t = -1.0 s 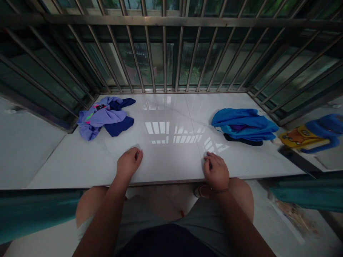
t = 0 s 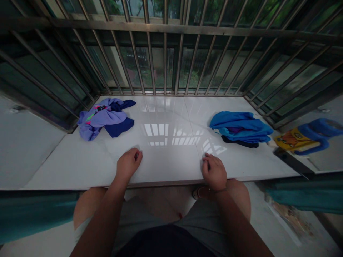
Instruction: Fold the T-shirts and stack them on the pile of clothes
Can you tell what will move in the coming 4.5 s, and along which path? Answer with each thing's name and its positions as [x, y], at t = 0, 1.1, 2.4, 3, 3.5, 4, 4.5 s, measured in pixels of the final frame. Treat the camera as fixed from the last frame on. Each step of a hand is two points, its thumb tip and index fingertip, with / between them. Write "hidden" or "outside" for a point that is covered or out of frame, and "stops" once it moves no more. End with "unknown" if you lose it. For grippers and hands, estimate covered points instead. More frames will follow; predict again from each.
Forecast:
left hand: [141, 152]/[139, 157] [141, 153]/[139, 157] [141, 153]/[139, 157] [141, 153]/[139, 157] [141, 153]/[139, 157] [147, 159]/[148, 155] [152, 159]/[154, 152]
right hand: [205, 161]/[202, 160] [206, 161]/[202, 160] [206, 161]/[203, 160] [205, 161]/[202, 160] [206, 161]/[203, 160] [203, 161]/[202, 159] [189, 157]/[188, 151]

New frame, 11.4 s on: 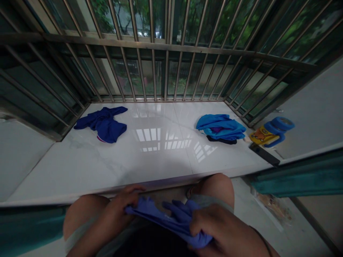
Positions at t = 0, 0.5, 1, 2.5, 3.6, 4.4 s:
lavender T-shirt with colorful print: [167, 220] [156, 193] [163, 199] [163, 159] [155, 162] [160, 161]
left hand: [138, 211]/[135, 213] [113, 197]/[112, 189] unknown
right hand: [192, 244]/[190, 238] [201, 185]/[197, 183] [207, 199]/[209, 197] [204, 145]/[205, 144] [179, 163]/[177, 155] [179, 162]/[177, 155]

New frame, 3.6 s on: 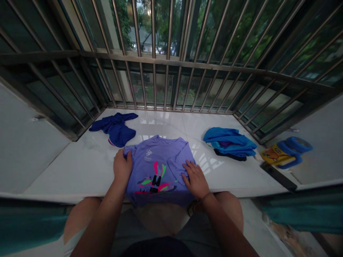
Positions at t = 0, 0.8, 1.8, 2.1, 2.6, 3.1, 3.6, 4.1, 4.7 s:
lavender T-shirt with colorful print: [160, 171] [165, 170] [162, 170] [163, 170] [159, 172] [160, 173] [159, 176] [163, 173] [166, 159]
left hand: [132, 153]/[131, 150] [139, 175]/[140, 170] [131, 177]/[137, 172] [130, 181]/[136, 174] [130, 174]/[137, 169] [136, 172]/[139, 169] [139, 174]/[141, 171] [143, 149]/[143, 149] [151, 121]/[150, 120]
right hand: [184, 175]/[183, 166] [184, 174]/[183, 166] [172, 162]/[172, 160] [147, 145]/[151, 145] [151, 137]/[153, 136] [181, 188]/[182, 177] [180, 185]/[176, 183] [188, 156]/[187, 157] [187, 127]/[186, 128]

